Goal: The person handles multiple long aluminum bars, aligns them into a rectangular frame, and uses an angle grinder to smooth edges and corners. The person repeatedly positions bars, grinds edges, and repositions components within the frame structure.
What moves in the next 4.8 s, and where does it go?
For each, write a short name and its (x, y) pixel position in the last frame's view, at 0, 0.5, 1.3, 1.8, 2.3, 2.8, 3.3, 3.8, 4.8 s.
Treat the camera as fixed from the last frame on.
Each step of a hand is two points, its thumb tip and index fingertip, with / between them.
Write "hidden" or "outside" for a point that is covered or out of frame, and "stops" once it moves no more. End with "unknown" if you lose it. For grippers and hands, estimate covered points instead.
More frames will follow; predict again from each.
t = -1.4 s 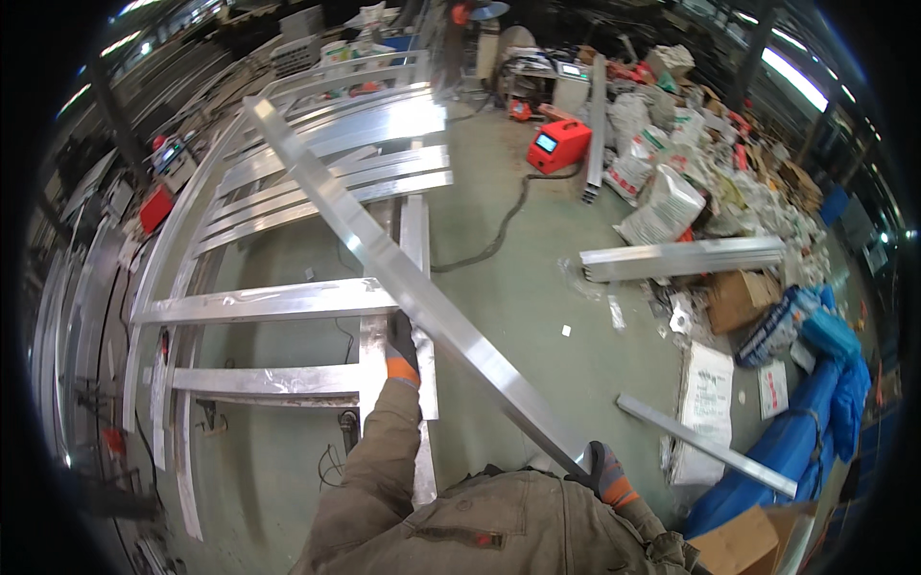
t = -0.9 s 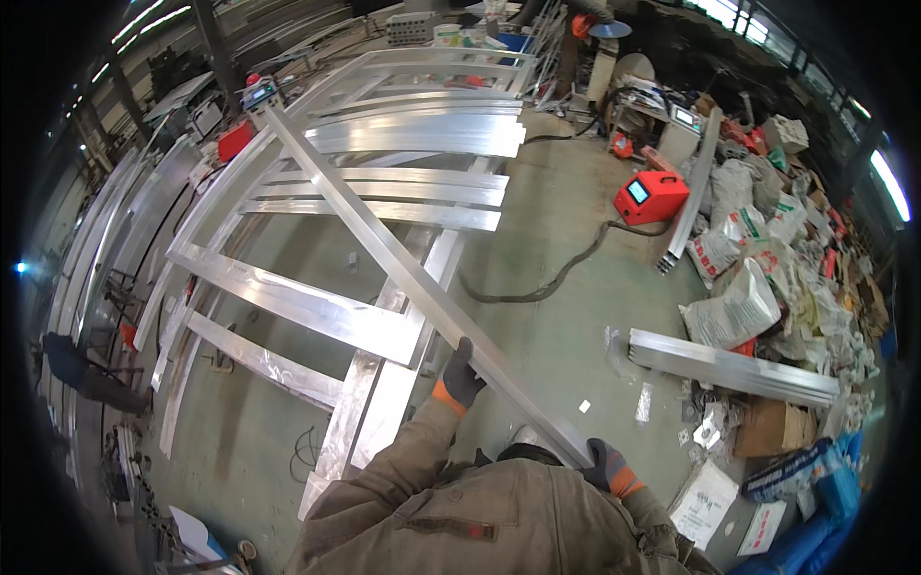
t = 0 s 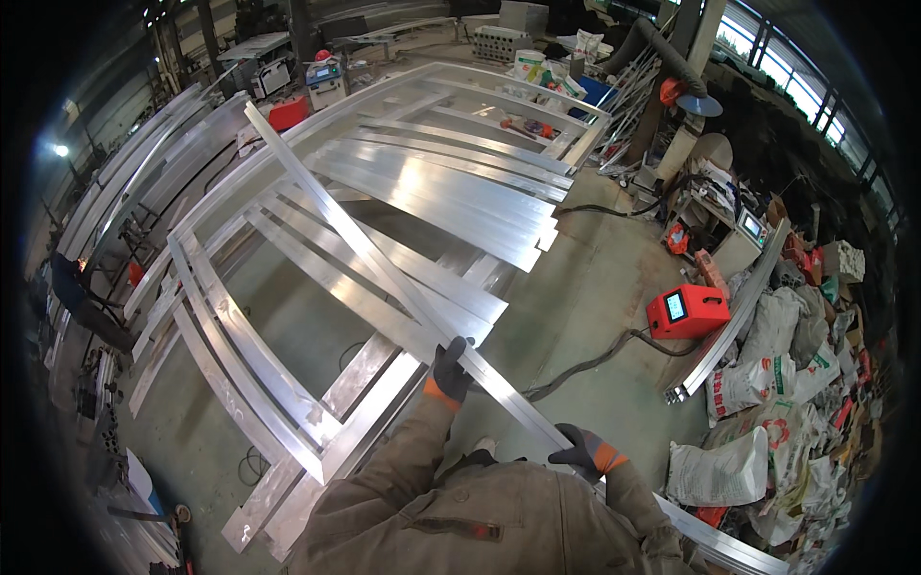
wide long aluminum bar: (399, 289) (434, 252) (411, 250) (380, 295) (453, 207) (492, 159) (399, 225) (302, 312) (266, 349)
thin long aluminum strip: hidden hidden (411, 256) (381, 301) (457, 211) (496, 164) (450, 202) (494, 214) (549, 235)
left hand: (458, 343)/(461, 338) (472, 273)/(483, 276) (517, 267)/(507, 266) (345, 328)/(287, 341) (365, 329)/(334, 320) (476, 334)/(446, 332) (450, 432)/(439, 442) (374, 409)/(373, 413) (320, 409)/(323, 417)
right hand: (552, 460)/(555, 432) (607, 389)/(600, 366) (583, 280)/(583, 262) (581, 273)/(574, 252) (597, 125)/(607, 105) (472, 228)/(471, 233) (446, 236)/(439, 248) (485, 222)/(476, 234) (549, 210)/(542, 218)

